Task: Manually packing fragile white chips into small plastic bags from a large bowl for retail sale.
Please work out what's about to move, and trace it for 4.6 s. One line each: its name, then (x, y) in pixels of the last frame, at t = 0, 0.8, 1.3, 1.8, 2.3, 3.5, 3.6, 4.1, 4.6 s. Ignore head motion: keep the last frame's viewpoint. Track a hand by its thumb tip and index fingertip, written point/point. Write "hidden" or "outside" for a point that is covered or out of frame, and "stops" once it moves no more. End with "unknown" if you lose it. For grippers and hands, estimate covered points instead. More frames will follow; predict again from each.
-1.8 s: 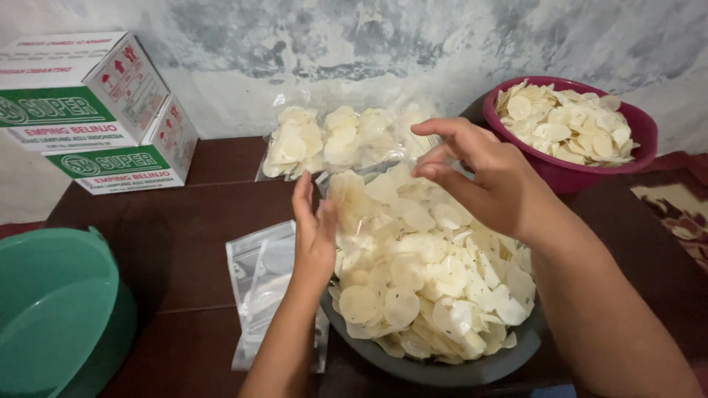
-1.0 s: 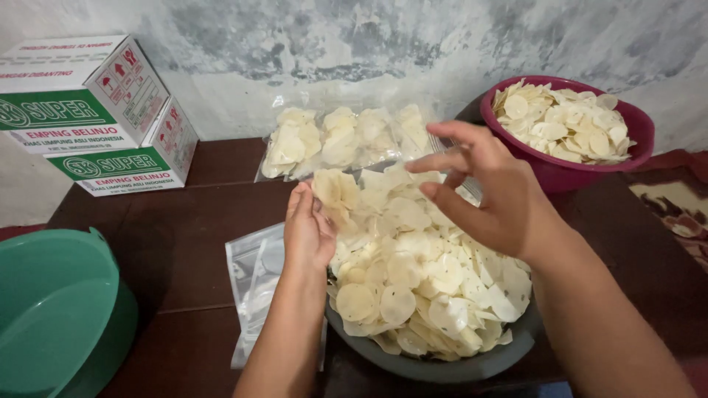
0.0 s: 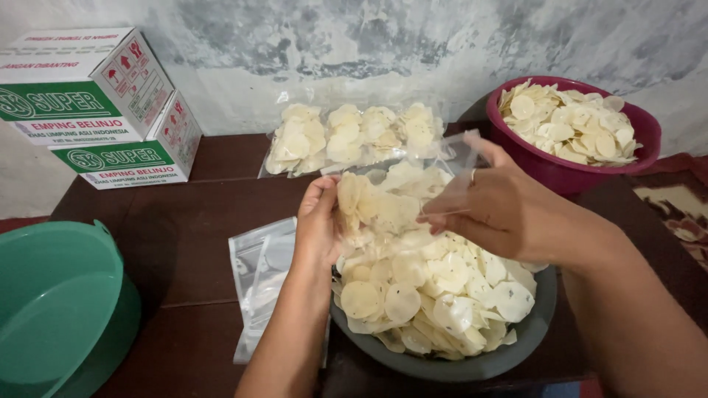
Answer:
clear plastic bag partly filled with chips: (396, 193) (373, 179) (372, 177) (369, 174) (380, 183) (386, 181) (388, 184) (381, 188) (384, 178)
handful of white chips: hidden hidden hidden (429, 209) (500, 159) (438, 165) (440, 166) hidden hidden
left hand: (330, 183)/(334, 185) (323, 181)/(336, 173) (325, 183)/(317, 173) (325, 183)/(304, 171) (336, 192)/(305, 163) (352, 192)/(321, 166) (353, 191)/(326, 167) (331, 194)/(325, 172) (342, 201)/(331, 178)
right hand: (438, 231)/(424, 221) (459, 209)/(452, 196) (407, 258)/(419, 216) (438, 220)/(440, 191) (508, 165)/(525, 130) (462, 167)/(444, 151) (458, 169)/(445, 158) (436, 183)/(426, 178) (446, 148)/(438, 134)

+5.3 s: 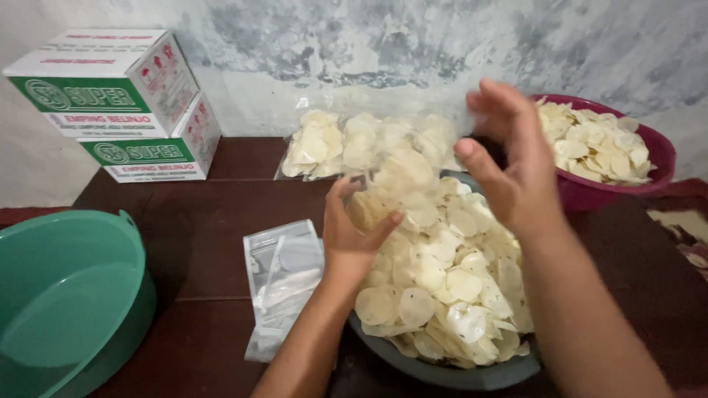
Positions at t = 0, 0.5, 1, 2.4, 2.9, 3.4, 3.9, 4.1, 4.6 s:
clear plastic bag partly filled with chips: (398, 179) (404, 171) (419, 173) (421, 179) (406, 169) (425, 181) (422, 164) (416, 160) (409, 165)
left hand: (399, 218)/(346, 180) (358, 199)/(364, 183) (368, 197)/(380, 190) (389, 188)/(393, 186) (368, 183)/(364, 178) (380, 191)/(378, 188) (367, 181)/(352, 171) (383, 189)/(343, 172) (366, 187)/(336, 166)
right hand: (459, 144)/(483, 87) (447, 185)/(444, 170) (448, 186)/(446, 181) (450, 204)/(446, 193) (453, 190)/(449, 183) (464, 180)/(467, 173) (462, 177)/(458, 174) (446, 191)/(446, 187) (499, 158)/(509, 148)

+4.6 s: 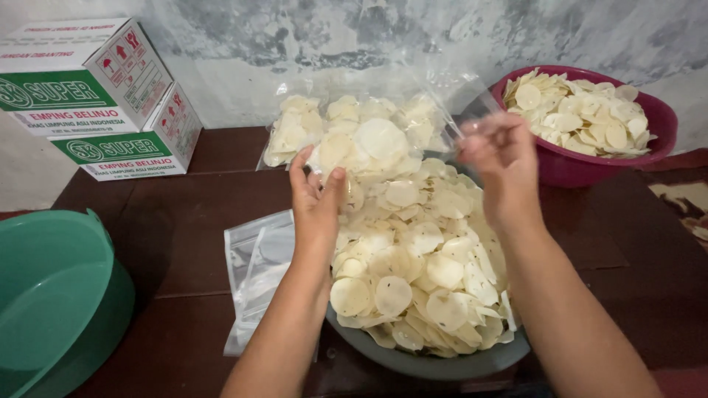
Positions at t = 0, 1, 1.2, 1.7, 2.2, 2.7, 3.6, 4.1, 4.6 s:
clear plastic bag partly filled with chips: (382, 146) (386, 183) (371, 175) (385, 185) (391, 197) stops
left hand: (336, 172)/(306, 152) (319, 177)/(320, 167) (309, 178)/(308, 168) (320, 183)/(329, 171) (332, 187)/(336, 171) (337, 189)/(328, 169) (334, 187)/(329, 172) (336, 188)/(331, 171) (336, 195)/(327, 169)
right hand: (470, 133)/(482, 123) (451, 182)/(441, 163) (446, 174)/(452, 155) (451, 190)/(431, 164) (444, 224)/(411, 214) (428, 221)/(392, 207) (433, 206)/(407, 187) (433, 218)/(407, 202) (439, 216)/(405, 182)

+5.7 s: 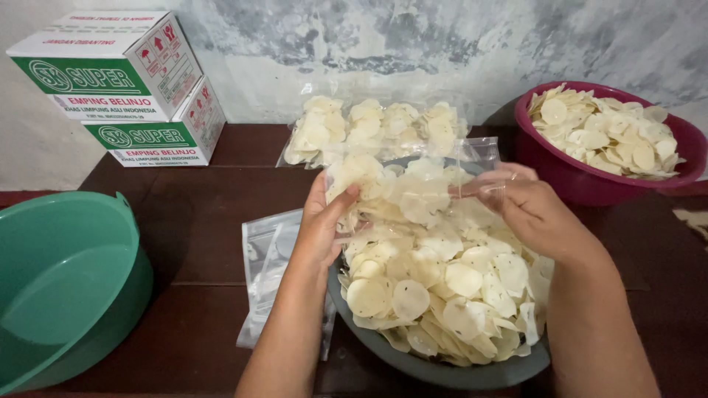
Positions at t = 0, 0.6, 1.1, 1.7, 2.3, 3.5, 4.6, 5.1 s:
clear plastic bag partly filled with chips: (407, 188) (417, 197) (415, 196) (415, 198) (415, 199) (400, 182) (389, 171) (399, 181)
small stack of white chips: hidden hidden hidden hidden hidden hidden (484, 195) (519, 168)
left hand: (352, 189)/(345, 165) (366, 199)/(359, 169) (362, 195)/(359, 171) (359, 195)/(350, 171) (361, 198)/(349, 171) (345, 188)/(343, 165) (338, 183)/(334, 163) (347, 191)/(339, 163)
right hand: (483, 194)/(461, 198) (467, 208)/(448, 188) (465, 209)/(451, 191) (455, 228)/(448, 215) (464, 223)/(441, 214) (524, 179)/(515, 175) (484, 205)/(497, 180) (529, 175)/(544, 155)

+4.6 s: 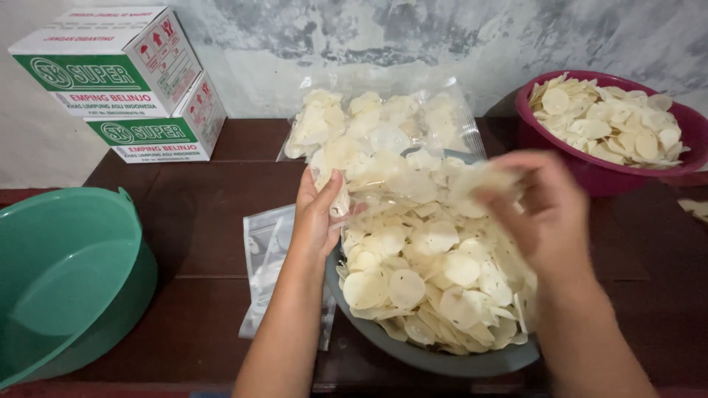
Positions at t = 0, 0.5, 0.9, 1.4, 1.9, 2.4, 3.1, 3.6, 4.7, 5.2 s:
clear plastic bag partly filled with chips: (387, 164) (397, 174) (401, 175) (407, 181) (413, 187) (414, 193) (414, 180) (418, 173) (425, 167) (426, 167)
small stack of white chips: (481, 186) (517, 159) (492, 158) (447, 181) hidden hidden hidden hidden hidden hidden
left hand: (336, 176)/(333, 157) (345, 184)/(337, 157) (349, 185)/(341, 156) (348, 185)/(337, 162) (356, 183)/(344, 162) (353, 184)/(345, 160) (425, 247)/(358, 144) (403, 207)/(380, 161) (425, 222)/(371, 146) (423, 213)/(362, 150)
right hand: (481, 196)/(493, 171) (527, 166)/(542, 146) (506, 166)/(515, 149) (469, 214)/(455, 200) (463, 227)/(447, 197) (455, 244)/(435, 223) (461, 170)/(454, 166) (531, 143)/(502, 116) (462, 192)/(468, 183) (567, 112)/(588, 73)

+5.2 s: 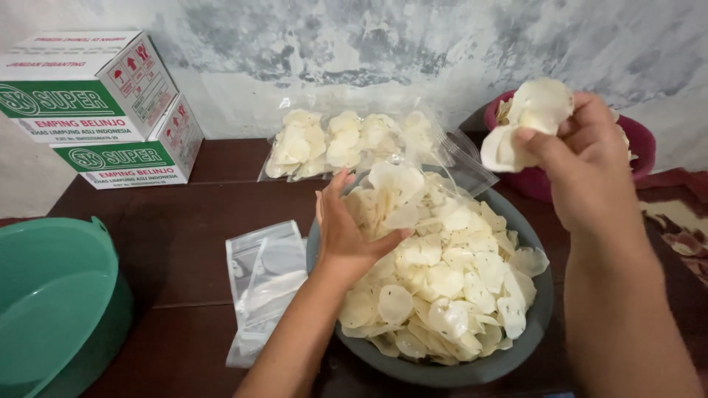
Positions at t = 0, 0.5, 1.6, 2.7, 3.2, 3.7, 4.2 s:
clear plastic bag partly filled with chips: (407, 188) (409, 198) (408, 205) (414, 212) (399, 178) (410, 176) (422, 171)
handful of white chips: (529, 124) (465, 143) (421, 199) hidden hidden hidden hidden
left hand: (407, 232)/(345, 173) (413, 238)/(348, 180) (421, 247)/(355, 178) (425, 268)/(370, 181) (408, 231)/(341, 167) (361, 195)/(362, 195) (367, 176)/(371, 175)
right hand: (531, 137)/(547, 102) (472, 150)/(476, 126) (436, 162)/(430, 167) (423, 167)/(414, 159) (425, 210)/(420, 203) (451, 189)/(447, 185) (466, 182)/(477, 167)

